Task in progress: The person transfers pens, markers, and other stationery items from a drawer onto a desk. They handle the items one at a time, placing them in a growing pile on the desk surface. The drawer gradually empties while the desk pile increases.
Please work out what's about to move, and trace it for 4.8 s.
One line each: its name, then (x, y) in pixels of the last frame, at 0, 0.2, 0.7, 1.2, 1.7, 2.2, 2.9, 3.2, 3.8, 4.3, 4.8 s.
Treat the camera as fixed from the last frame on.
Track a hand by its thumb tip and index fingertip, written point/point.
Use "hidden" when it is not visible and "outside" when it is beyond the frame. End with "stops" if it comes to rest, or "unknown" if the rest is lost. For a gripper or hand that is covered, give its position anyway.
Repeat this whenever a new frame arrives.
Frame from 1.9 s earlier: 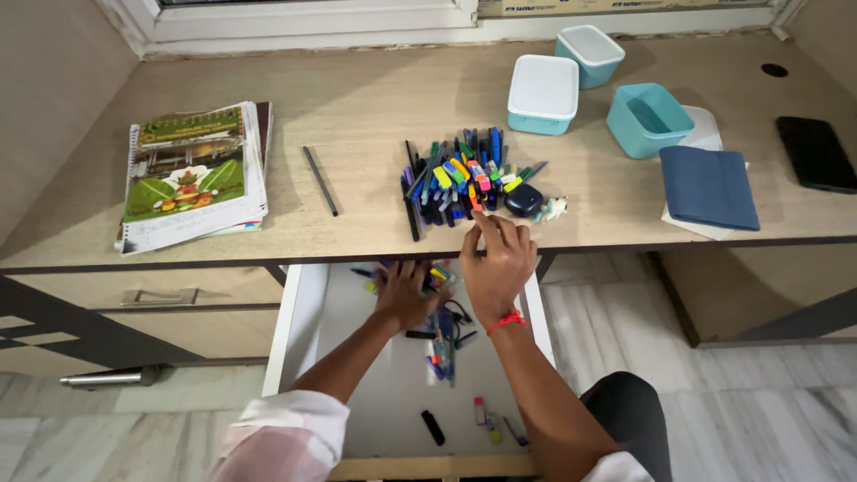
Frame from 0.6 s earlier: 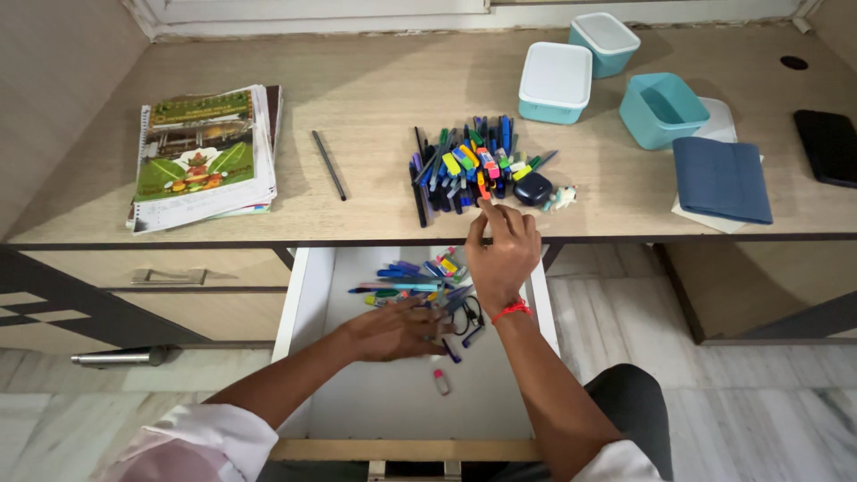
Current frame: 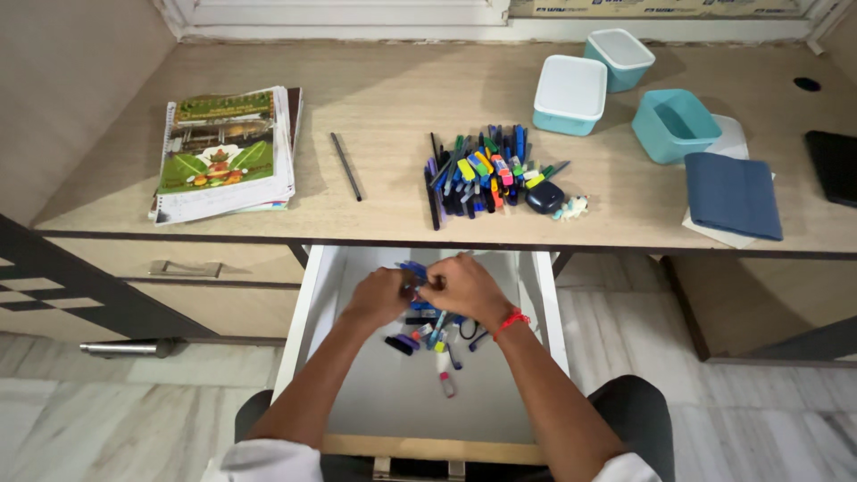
light blue pen: hidden hidden (426, 295) (433, 276) (419, 285) (427, 224) (375, 193) (370, 181) stops
left hand: (413, 297)/(412, 288) (398, 294)/(401, 285) (410, 302)/(411, 288) (424, 292)/(413, 292) (417, 298)/(403, 288) (432, 286)/(430, 271) (393, 232)/(389, 213) (392, 227)/(379, 196) (385, 224)/(375, 195) (389, 229)/(372, 201) (390, 231)/(368, 200)
right hand: (427, 292)/(442, 291) (443, 296)/(444, 294) (452, 315)/(446, 309) (440, 278)/(434, 269) (429, 281)/(428, 269) (438, 249)/(441, 229) (440, 238)/(436, 224) (409, 266)/(424, 260) (446, 306)/(446, 292) (443, 327)/(446, 313) (430, 328)/(439, 314)

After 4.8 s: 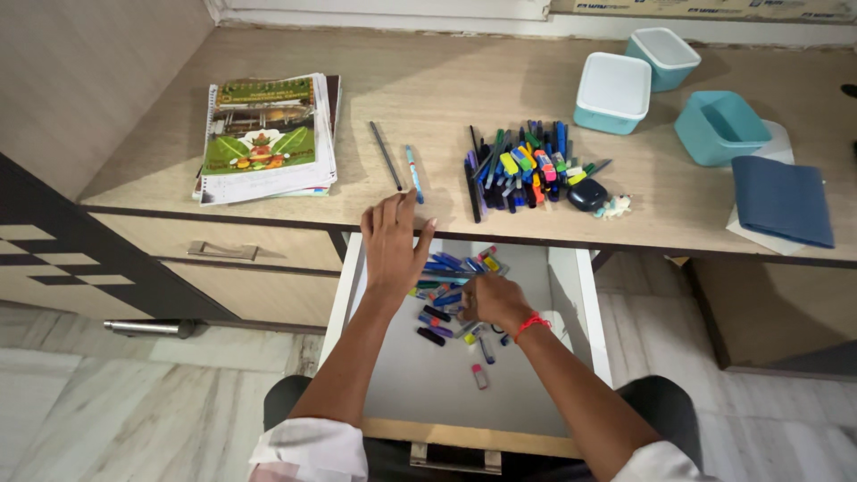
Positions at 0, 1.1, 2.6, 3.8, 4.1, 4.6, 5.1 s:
blue and white eraser: hidden (459, 235) (455, 228) (367, 183) (369, 182) (380, 182) (378, 183)
left hand: (433, 221)/(413, 189) (448, 231)/(439, 204) (453, 239)/(450, 224) (367, 196)/(357, 184) (370, 194)/(361, 187) (378, 192)/(371, 186) (381, 194)/(369, 185)
right hand: (462, 321)/(471, 307) (462, 247)/(469, 229) (462, 249)/(468, 218) (461, 244)/(463, 216) (461, 239)/(465, 211) (451, 237)/(467, 245) (438, 266)/(444, 263)

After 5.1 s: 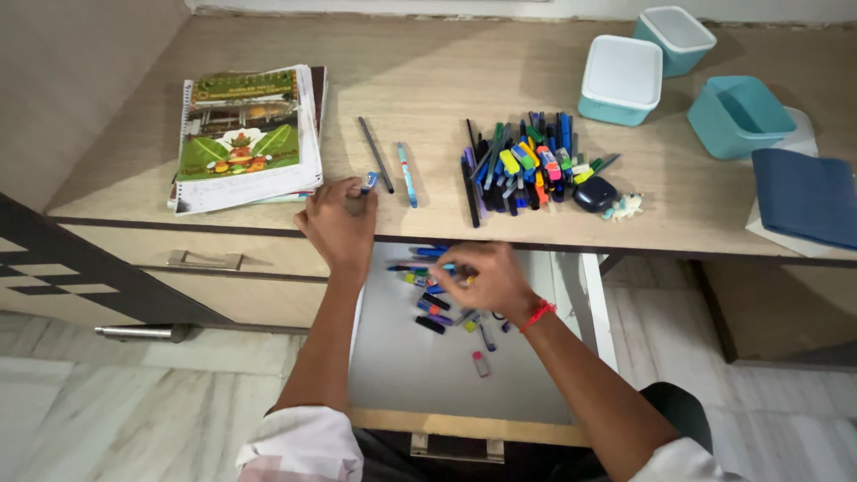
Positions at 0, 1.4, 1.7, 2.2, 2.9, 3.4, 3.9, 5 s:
blue pen cap: hidden (452, 291) (462, 275) (444, 235) (393, 198) (392, 179) (389, 171) (392, 166)
left hand: (373, 193)/(360, 183) (433, 237)/(430, 230) (430, 233)/(432, 224) (434, 242)/(439, 222) (393, 215)/(391, 200) (412, 212)/(399, 189) (416, 211)/(391, 180) (416, 213)/(396, 177)
right hand: (434, 271)/(441, 268) (456, 302)/(444, 293) (449, 270)/(444, 255) (462, 250)/(466, 233) (453, 254)/(460, 231) (453, 256)/(458, 234) (430, 287)/(433, 272) (442, 329)/(436, 297)

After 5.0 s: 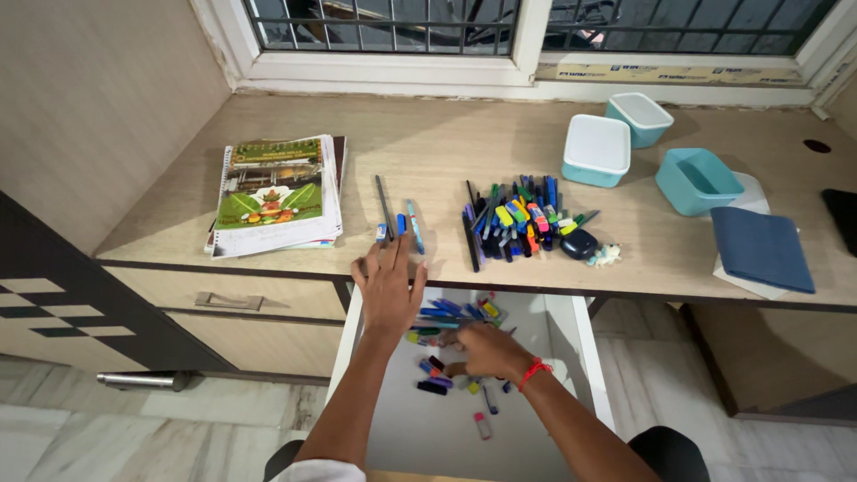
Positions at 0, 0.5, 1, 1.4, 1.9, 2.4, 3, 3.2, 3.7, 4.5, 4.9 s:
purple pen cap: hidden hidden hidden hidden hidden (460, 345) (450, 304) (461, 294) (427, 258) (424, 246) (423, 241)
left hand: (423, 266)/(406, 235) (462, 298)/(458, 295) (442, 387)/(437, 365) (424, 390)/(435, 366) (427, 393)/(433, 369) (446, 380)/(439, 359) (451, 314)/(451, 306) (453, 301)/(456, 290) (420, 271)/(421, 255) (440, 280)/(420, 252) (451, 281)/(419, 244)
right hand: (447, 377)/(441, 346) (460, 395)/(449, 368) (473, 372)/(475, 347) (480, 362)/(472, 351) (485, 356)/(478, 345) (469, 362)/(465, 344) (458, 302)/(462, 299) (470, 291)/(470, 286) (459, 301)/(453, 293) (456, 303)/(450, 301) (447, 318)/(455, 326)

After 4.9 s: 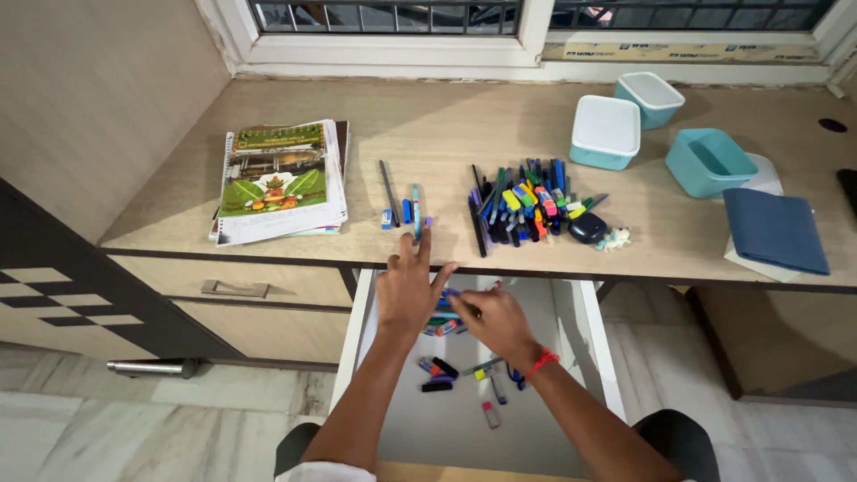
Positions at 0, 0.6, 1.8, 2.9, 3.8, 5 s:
black pen cap: (445, 367) (441, 369) (453, 310) (471, 269) (404, 226) (402, 218)
left hand: (456, 264)/(424, 227) (452, 261)/(414, 220) (438, 322)/(448, 305) (456, 272)/(455, 260) (404, 243)/(401, 229) (416, 246)/(401, 223)
right hand: (452, 301)/(461, 308) (447, 376)/(445, 362) (459, 321)/(457, 312) (473, 281)/(476, 268) (463, 280)/(467, 265) (439, 343)/(454, 342)

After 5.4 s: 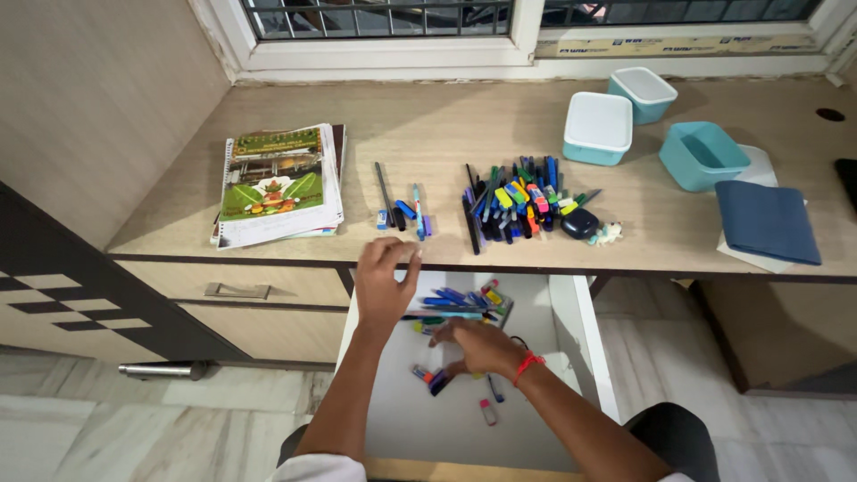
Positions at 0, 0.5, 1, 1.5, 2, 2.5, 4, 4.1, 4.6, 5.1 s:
black marker cap: (441, 383) (441, 383) (444, 359) (451, 318) (450, 305) (446, 260) (396, 220) (398, 220) (392, 215) (398, 211)
left hand: (420, 257)/(414, 248) (456, 333)/(452, 331) (422, 342)/(429, 343) (442, 314)/(439, 320) (457, 302)/(452, 291) (438, 267)/(441, 254) (398, 235)/(398, 224) (400, 236)/(400, 222) (401, 242)/(399, 221) (455, 322)/(455, 311)
right hand: (450, 375)/(434, 346) (459, 379)/(451, 369) (455, 380)/(455, 362) (454, 322)/(459, 310) (453, 322)/(453, 313) (448, 325)/(449, 311) (449, 317)/(450, 308) (449, 317)/(452, 309) (469, 332)/(473, 321) (486, 357)/(481, 346)

